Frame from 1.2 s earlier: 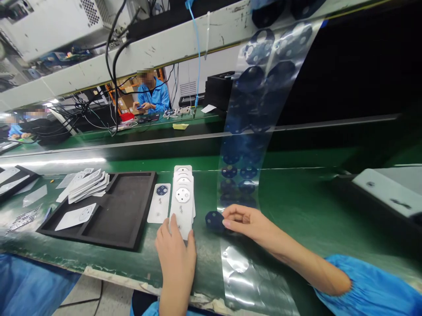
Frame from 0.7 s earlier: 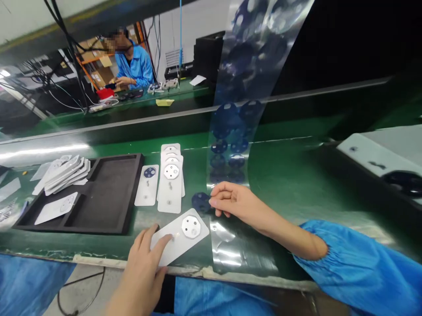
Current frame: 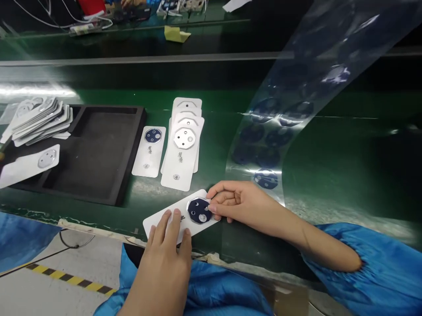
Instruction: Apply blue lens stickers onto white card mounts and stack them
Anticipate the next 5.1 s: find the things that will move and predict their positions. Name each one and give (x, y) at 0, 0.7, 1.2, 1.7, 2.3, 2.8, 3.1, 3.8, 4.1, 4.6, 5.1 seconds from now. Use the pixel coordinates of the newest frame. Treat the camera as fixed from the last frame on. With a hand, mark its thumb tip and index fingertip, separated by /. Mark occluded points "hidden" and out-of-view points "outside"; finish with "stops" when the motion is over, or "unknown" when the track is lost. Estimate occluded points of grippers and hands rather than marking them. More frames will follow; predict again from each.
white card mount: (181, 219) (183, 220) (183, 220) (183, 220) (182, 219) (183, 219) (183, 219) (182, 219) (182, 218) (179, 217) (180, 230)
blue round lens sticker: (200, 211) (198, 210) (198, 210) (198, 210) (198, 210) (199, 210) (198, 209) (197, 209) (198, 209) (198, 209) (193, 226)
left hand: (178, 250)/(187, 231) (174, 248)/(189, 232) (176, 250)/(189, 231) (177, 249)/(190, 231) (176, 251)/(189, 232) (175, 252)/(190, 232) (176, 250)/(190, 230) (177, 250)/(189, 230) (176, 249)/(189, 231) (173, 248)/(186, 230) (156, 258)/(184, 236)
right hand: (208, 209)/(207, 202) (205, 206)/(203, 204) (206, 206)/(204, 205) (206, 205)/(204, 204) (206, 206)/(204, 204) (207, 205)/(205, 203) (207, 206)/(205, 204) (207, 206)/(203, 203) (207, 207)/(202, 204) (201, 224)/(195, 202) (247, 172)/(230, 160)

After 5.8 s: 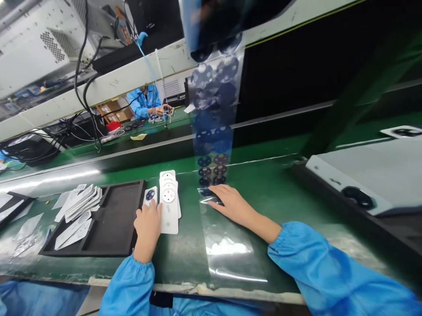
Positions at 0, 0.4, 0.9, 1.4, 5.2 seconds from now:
blue round lens sticker: (206, 192) (210, 194) (215, 197) (215, 191) (204, 218)
clear strip of blue stickers: (214, 132) (214, 131) (214, 130) (212, 129) (214, 151)
left hand: (158, 207)/(153, 202) (199, 208)/(195, 197) (213, 205)/(212, 196) (217, 204)/(212, 194) unknown
right hand: (210, 201)/(206, 190) (222, 193)/(213, 190) (218, 198)/(213, 199) (233, 179)/(216, 186) (207, 209)/(207, 212)

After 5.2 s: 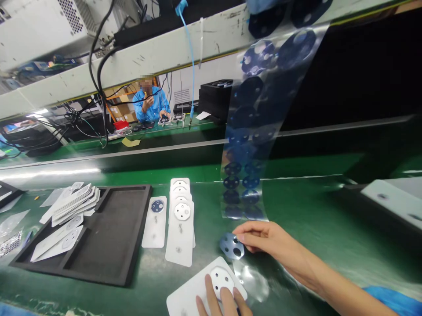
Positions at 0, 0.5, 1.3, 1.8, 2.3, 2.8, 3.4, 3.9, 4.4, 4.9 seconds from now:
blue round lens sticker: (231, 247) (232, 263) (223, 264) (219, 278) stops
right hand: (237, 235)/(234, 238) (237, 255)/(232, 256) (232, 256)/(226, 254) (225, 270)/(220, 270) (224, 268)/(219, 268) (225, 268)/(220, 268) (223, 267)/(220, 268) (226, 267)/(222, 270) (225, 271)/(223, 268) (248, 220)/(249, 211)

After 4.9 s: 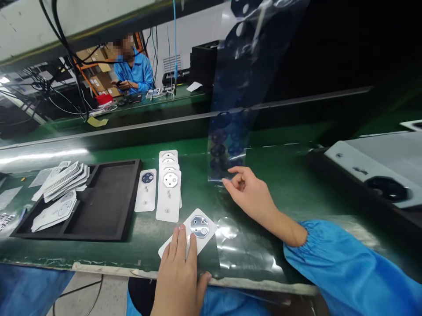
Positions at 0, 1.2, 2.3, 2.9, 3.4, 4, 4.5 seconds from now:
white card mount: (187, 239) (147, 186) (146, 190) stops
blue round lens sticker: (199, 226) (148, 175) stops
blue round lens sticker: hidden (220, 179) (220, 187) (220, 184) (223, 192) (232, 184) (217, 184)
clear strip of blue stickers: (234, 112) (238, 110) (240, 113) (232, 106) (243, 112) (239, 121) (239, 121)
left hand: (199, 270)/(195, 234) (155, 188)/(153, 177) (212, 184)/(202, 180) (219, 189)/(211, 182) (219, 190)/(219, 192) (198, 184)/(187, 163) (174, 186)/(161, 163)
right hand: (226, 181)/(228, 174) (216, 183)/(219, 175) (229, 188)/(223, 191) (229, 187)/(213, 180) (233, 191)/(217, 190) (238, 174)/(238, 171) (225, 185)/(221, 173)

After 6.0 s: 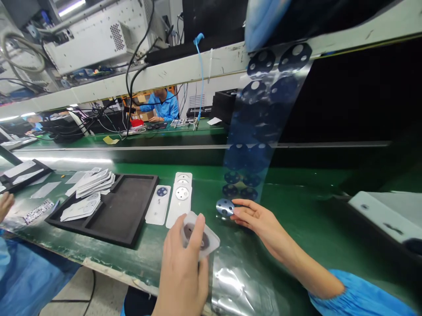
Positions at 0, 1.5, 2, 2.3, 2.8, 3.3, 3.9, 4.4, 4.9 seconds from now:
white card mount: (196, 237) (197, 256) (196, 255) (195, 253) (195, 253) (194, 254) (194, 254) (191, 255) (160, 203)
blue round lens sticker: (225, 208) (202, 241) (203, 239) (203, 240) (204, 243) (203, 246) (201, 243) (202, 243) (161, 190)
left hand: (194, 256)/(198, 220) (186, 266)/(194, 259) (182, 265)/(195, 255) (185, 264)/(200, 246) (194, 274)/(200, 246) (197, 277)/(199, 251) (196, 277)/(196, 249) (184, 273)/(189, 237) (165, 199)/(159, 196)
right hand: (234, 209)/(233, 204) (211, 241)/(209, 241) (211, 240)/(208, 241) (211, 240)/(209, 242) (205, 255)/(196, 237) (198, 265)/(197, 232) (198, 276)/(194, 235) (201, 254)/(206, 222) (221, 230)/(226, 207)

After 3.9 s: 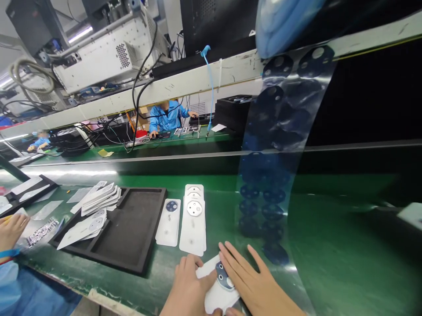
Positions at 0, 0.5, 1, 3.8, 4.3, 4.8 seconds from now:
white card mount: (214, 285) (213, 288) (170, 221) stops
blue round lens sticker: (224, 274) (224, 273) (171, 206) stops
clear strip of blue stickers: (271, 160) (271, 160) (271, 160) (270, 170) (268, 172) (275, 161)
left hand: outside/(216, 277) (205, 312)/(207, 263) (175, 216)/(168, 212) (259, 249)/(254, 234) (269, 272)/(260, 238) (264, 259)/(259, 255)
right hand: outside/(214, 262) (225, 287)/(228, 246) (246, 256)/(250, 228) unknown

